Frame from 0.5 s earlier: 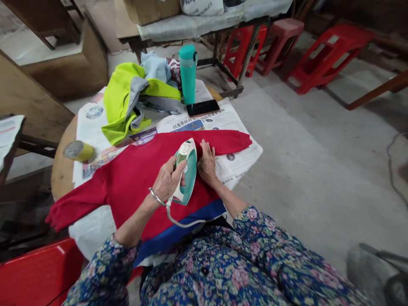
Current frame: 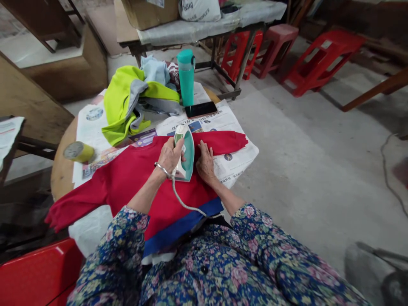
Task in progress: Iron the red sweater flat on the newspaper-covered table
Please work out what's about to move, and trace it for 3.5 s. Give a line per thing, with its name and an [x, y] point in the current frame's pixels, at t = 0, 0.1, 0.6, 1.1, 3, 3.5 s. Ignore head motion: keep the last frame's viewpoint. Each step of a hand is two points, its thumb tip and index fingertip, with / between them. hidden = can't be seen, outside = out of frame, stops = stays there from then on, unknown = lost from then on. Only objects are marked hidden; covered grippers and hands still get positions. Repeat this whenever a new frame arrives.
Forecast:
green and white iron: [184, 153] [183, 161] [164, 169] [147, 185] [142, 219] [149, 226]
red sweater with blue hem: [163, 185] [164, 190] [162, 190] [166, 180] [154, 187] [154, 187]
left hand: [182, 140]/[181, 147] [184, 149]/[181, 158] [160, 160]/[158, 173] [140, 181]/[141, 197] [115, 186]/[116, 173] [117, 182]/[116, 172]
right hand: [198, 161]/[196, 141] [198, 160]/[193, 143] [193, 151]/[190, 138] [199, 132]/[195, 126] [128, 220]/[122, 193] [152, 226]/[126, 212]

